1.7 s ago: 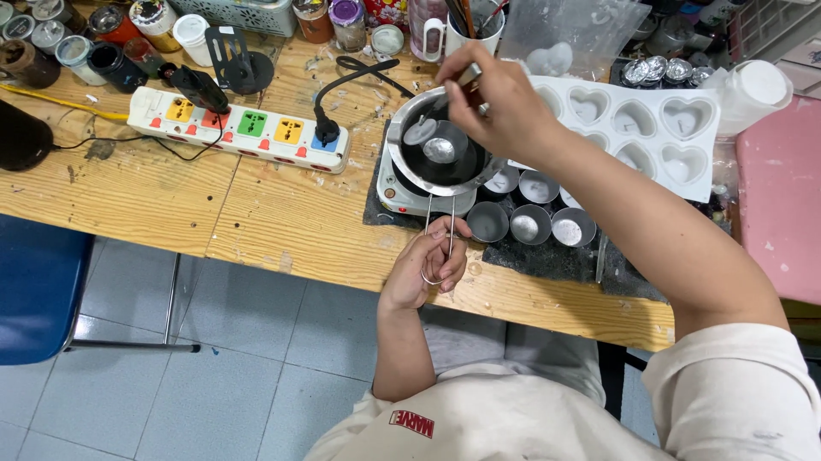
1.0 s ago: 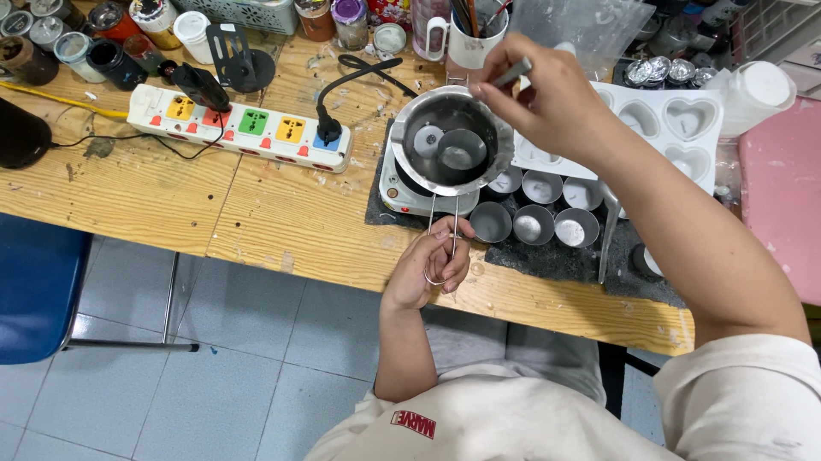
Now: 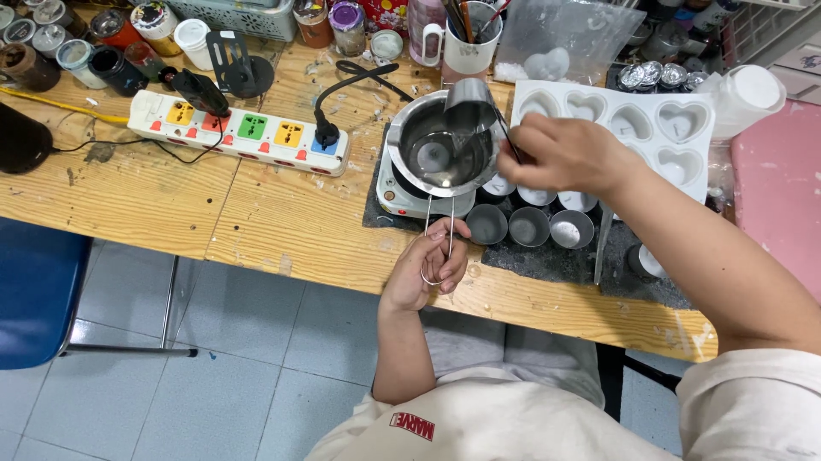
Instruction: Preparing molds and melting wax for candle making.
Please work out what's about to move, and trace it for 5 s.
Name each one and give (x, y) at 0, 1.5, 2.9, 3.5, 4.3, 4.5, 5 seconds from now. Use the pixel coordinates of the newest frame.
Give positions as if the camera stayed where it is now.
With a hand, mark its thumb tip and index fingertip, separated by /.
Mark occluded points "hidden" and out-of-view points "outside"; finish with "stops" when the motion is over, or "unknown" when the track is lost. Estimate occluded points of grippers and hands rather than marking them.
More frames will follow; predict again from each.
metal tweezers: (508, 136) (522, 167) (556, 156) (574, 147) (724, 217) (711, 231) (693, 234)
small metal cup: (470, 105) (489, 148) (533, 128) (550, 126) (668, 218) (658, 234) (657, 235)
left hand: (439, 230)/(465, 236) (431, 224)/(465, 224) stops
right hand: (522, 145)/(503, 154) (536, 193)/(533, 205) (565, 174)/(564, 192) (582, 166)/(573, 170) (721, 213)/(731, 212) (706, 230)/(715, 222) (682, 231)/(690, 226)

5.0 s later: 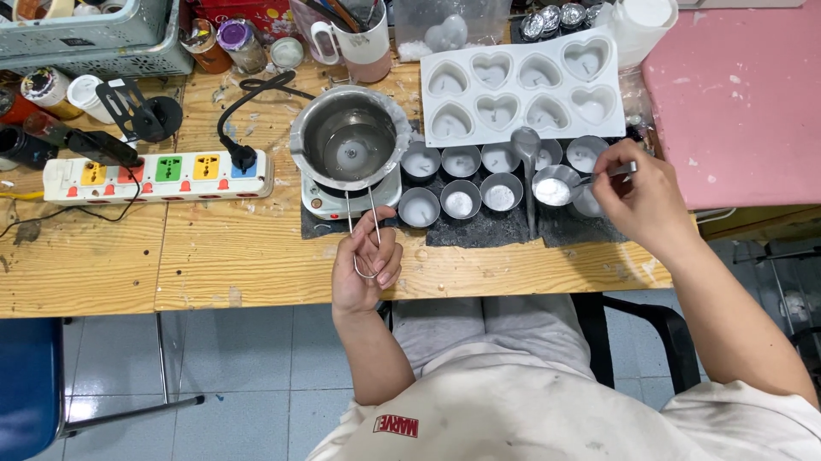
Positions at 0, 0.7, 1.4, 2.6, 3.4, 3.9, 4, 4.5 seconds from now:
metal tweezers: (608, 174) (630, 149) (477, 136) (465, 134) (441, 180) (436, 148) (451, 137) (438, 150)
left hand: (358, 227)/(392, 214) (360, 227)/(392, 215) (364, 229)/(396, 222) (365, 230)/(398, 219) (371, 229)/(405, 218) (373, 229)/(407, 217) stops
right hand: (598, 174)/(604, 167) (608, 150)/(624, 140) (479, 140)/(472, 129) (470, 136)/(463, 129) (443, 191)/(439, 172) (436, 156)/(431, 137) (448, 144)/(443, 130) (436, 159)/(431, 142)

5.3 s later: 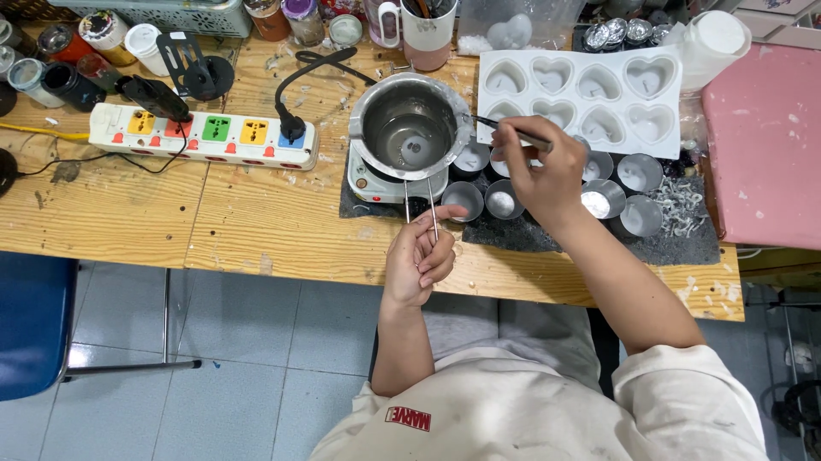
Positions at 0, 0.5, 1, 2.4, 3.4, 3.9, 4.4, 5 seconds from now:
metal tweezers: (511, 132) (520, 131) (506, 143) (530, 144) (490, 151) (451, 136) (467, 119) (555, 110)
small wick with metal tab: (414, 147) (414, 147) (414, 147) (414, 147) (414, 147) (410, 151) (415, 152) (487, 128)
left hand: (423, 218)/(463, 214) (421, 218)/(462, 213) (423, 220)/(465, 215) (420, 221)/(460, 214) (418, 234)/(442, 239) stops
right hand: (502, 131)/(500, 126) (523, 131)/(520, 124) (504, 144)/(500, 134) (535, 151)/(528, 140) (481, 157)/(481, 139) (450, 149)/(445, 135) (469, 122)/(472, 113) (565, 106)/(574, 93)

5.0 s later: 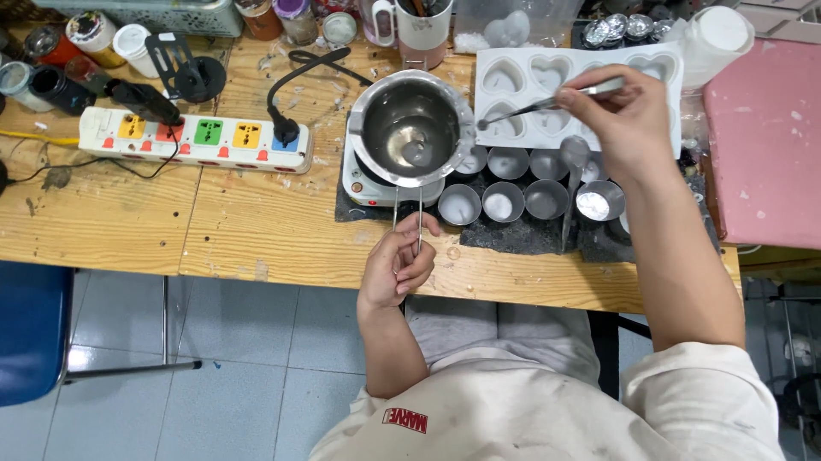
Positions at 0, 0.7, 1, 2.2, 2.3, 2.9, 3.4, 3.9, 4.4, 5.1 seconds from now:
metal tweezers: (552, 102) (751, 193) (732, 164) (472, 112) (497, 106) (756, 158) (743, 202) (701, 185) (696, 185) (718, 186)
small wick with metal tab: (482, 124) (690, 184) hidden hidden hidden hidden hidden hidden hidden hidden
small wick with metal tab: hidden hidden hidden (428, 139) (442, 137) (669, 139) (692, 191) hidden hidden hidden
left hand: (410, 231)/(433, 234) (402, 231)/(426, 230) (410, 236)/(433, 236) (409, 234)/(431, 240) (408, 236)/(431, 240) (396, 233)/(418, 236) stops
right hand: (562, 98)/(571, 85) (751, 189)/(772, 186) (727, 165)/(760, 160) (464, 113)/(469, 104) (487, 108)/(494, 99) (751, 151)/(781, 150) (735, 205)/(750, 203) (704, 184)/(709, 185) (700, 180)/(716, 181) (721, 183)/(741, 182)

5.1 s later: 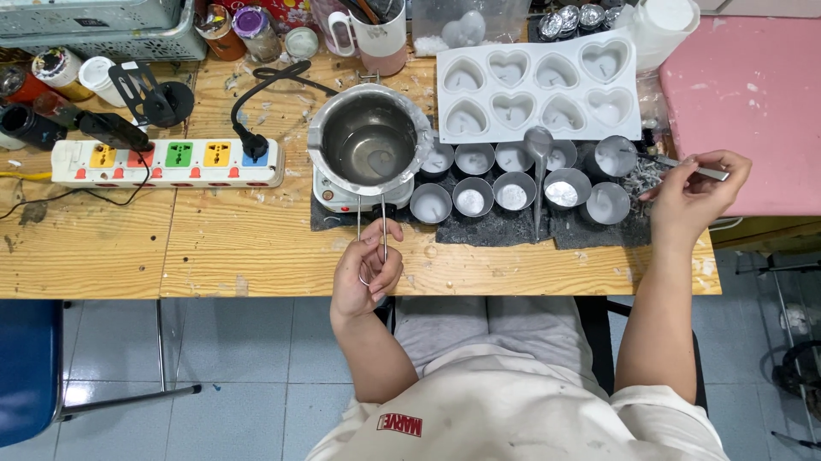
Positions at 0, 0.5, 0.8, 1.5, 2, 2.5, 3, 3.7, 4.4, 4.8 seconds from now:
steel melting pot with wire handle: (369, 138) (370, 139) (367, 137) (367, 129) (363, 123) (363, 123) (363, 123) (363, 123) (363, 123) (363, 132)
metal tweezers: (682, 166) (684, 163) (693, 166) (714, 175) (690, 201) hidden hidden hidden hidden hidden
small metal cup: (607, 204) (607, 204) (607, 204) (607, 204) (607, 204) (608, 191) (609, 185) (638, 181) (383, 114) (378, 130)
left hand: (371, 235)/(395, 238) (372, 235)/(396, 238) (364, 232)/(392, 231) (348, 234)/(393, 216) (527, 288)/(542, 269) (585, 213)/(611, 160) (566, 201)/(602, 151) (545, 235)/(538, 195) (348, 246)/(350, 229) (365, 251)/(379, 235)
right hand: (685, 164)/(703, 161) (694, 157)/(711, 157) (706, 162)/(719, 167) (700, 167)/(703, 165) (667, 199)/(679, 204) (594, 221)/(634, 171) (603, 205)/(627, 171) (619, 210)/(648, 146) (392, 149)/(366, 87) (405, 153)/(367, 114)

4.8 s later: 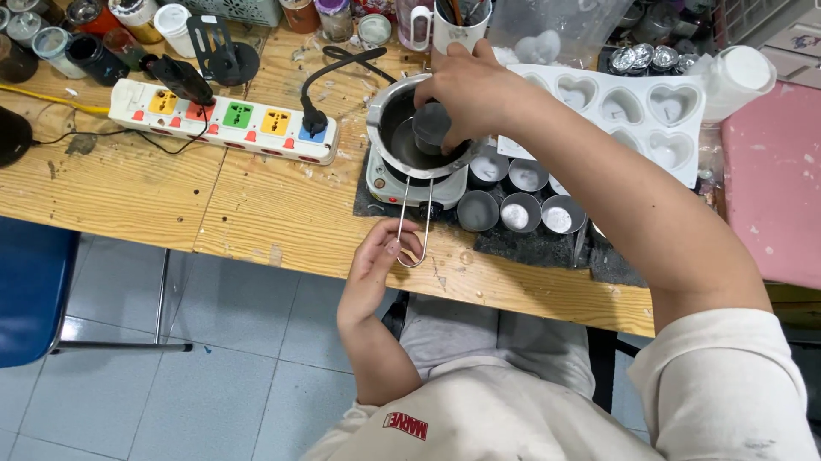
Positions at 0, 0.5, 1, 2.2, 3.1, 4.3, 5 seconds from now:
small metal cup: (432, 125) (431, 133) (431, 133) (444, 144) (445, 130) (432, 140) (421, 125)
long metal spoon: (580, 238) (580, 238) (580, 238) (633, 189) (465, 155) (463, 143) (453, 123)
left hand: (399, 242)/(414, 228) (405, 244)/(427, 226) (398, 237)/(423, 204) (413, 247)/(423, 234) (413, 250)/(424, 235) (415, 253)/(426, 235) (423, 247)/(437, 225)
right hand: (453, 153)/(424, 109) (452, 130)/(456, 95) (611, 217)/(614, 206) (650, 223)/(648, 218) (497, 162)/(489, 161) (485, 169)/(482, 164) (470, 144)/(462, 131)

